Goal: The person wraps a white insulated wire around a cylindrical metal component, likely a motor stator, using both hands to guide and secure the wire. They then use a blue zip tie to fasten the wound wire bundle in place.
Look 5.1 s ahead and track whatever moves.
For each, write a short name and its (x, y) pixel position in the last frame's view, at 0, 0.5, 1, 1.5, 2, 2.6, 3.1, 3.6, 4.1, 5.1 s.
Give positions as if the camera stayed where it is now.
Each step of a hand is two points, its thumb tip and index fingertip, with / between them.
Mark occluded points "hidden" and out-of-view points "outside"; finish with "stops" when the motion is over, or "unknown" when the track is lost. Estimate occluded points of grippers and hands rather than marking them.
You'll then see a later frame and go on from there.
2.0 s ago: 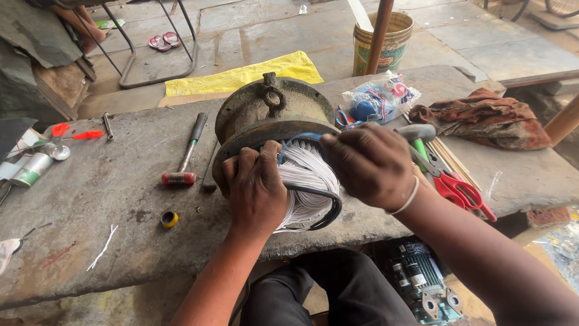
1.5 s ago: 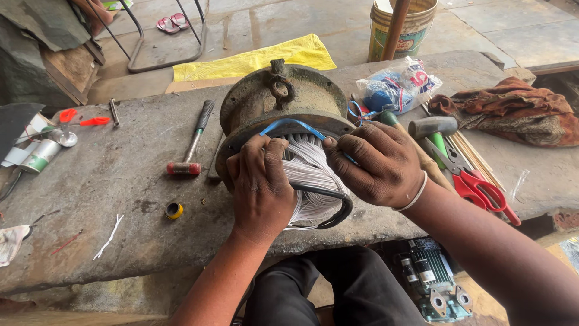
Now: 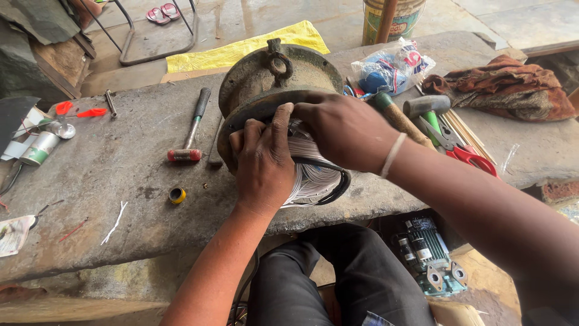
blue plastic tying strip: hidden (321, 116) (307, 105) (299, 123) (293, 119) (287, 131) (289, 117) (289, 132) (290, 133) (286, 127)
left hand: (281, 141)/(286, 102) (285, 137)/(284, 99) (280, 140)/(284, 99) (279, 145)/(285, 98) (278, 140)/(273, 95) (280, 140)/(273, 96) (279, 144)/(270, 94) (284, 143)/(267, 91) (293, 145)/(261, 91) (294, 145)/(261, 93)
right hand: (306, 127)/(292, 116) (328, 173)/(329, 170) (317, 110)/(313, 104) (311, 110)/(300, 103) (305, 115)/(294, 102) (295, 126)/(286, 110) (299, 112)/(295, 104) (295, 124)/(283, 112) (287, 124)/(280, 104) (294, 127)/(298, 120)

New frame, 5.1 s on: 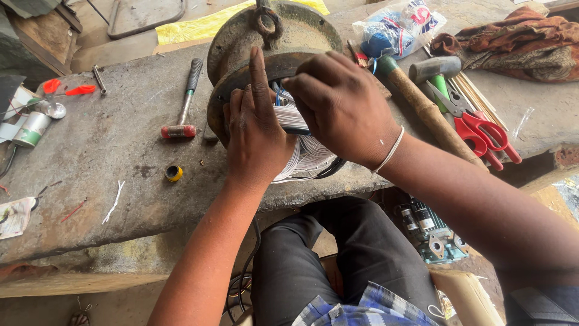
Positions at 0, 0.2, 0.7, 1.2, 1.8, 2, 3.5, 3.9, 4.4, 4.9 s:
blue plastic tying strip: (279, 92) (277, 82) (279, 98) (300, 134) (296, 99) (294, 101) (309, 82) (290, 108) (285, 128) (301, 123)
left hand: (290, 114)/(249, 54) (293, 110)/(249, 53) (283, 112)/(250, 52) (301, 116)/(253, 51) (288, 123)/(255, 54) (293, 119)/(258, 54) (296, 136)/(300, 72) (282, 125)/(285, 65) (298, 111)/(270, 58) (307, 131)/(295, 84)
right hand: (287, 93)/(291, 84) (295, 91)/(290, 74) (292, 100)/(289, 92) (290, 94)/(290, 96) (310, 176)/(299, 176) (304, 146)/(287, 155) (305, 161)/(305, 163) (329, 94)/(321, 79) (292, 167)/(282, 148) (327, 136)/(328, 161)

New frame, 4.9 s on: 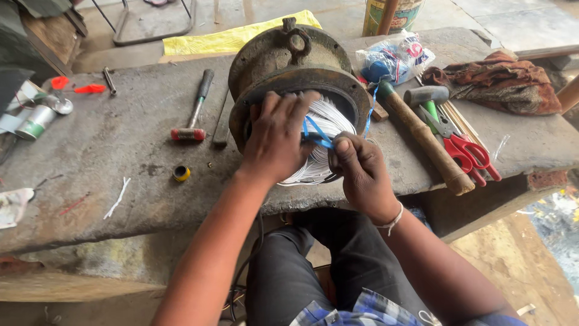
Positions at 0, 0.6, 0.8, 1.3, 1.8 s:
blue plastic tying strip: (316, 130) (317, 125) (317, 125) (316, 146) (316, 140)
left hand: (319, 139)/(313, 96) (302, 138)/(299, 124) (301, 135)/(302, 125) (307, 142)/(314, 122) (312, 134)/(317, 123)
right hand: (339, 143)/(337, 166) (345, 133)/(342, 157) (336, 133)/(334, 158) (325, 152)/(322, 174) (332, 155)/(321, 161)

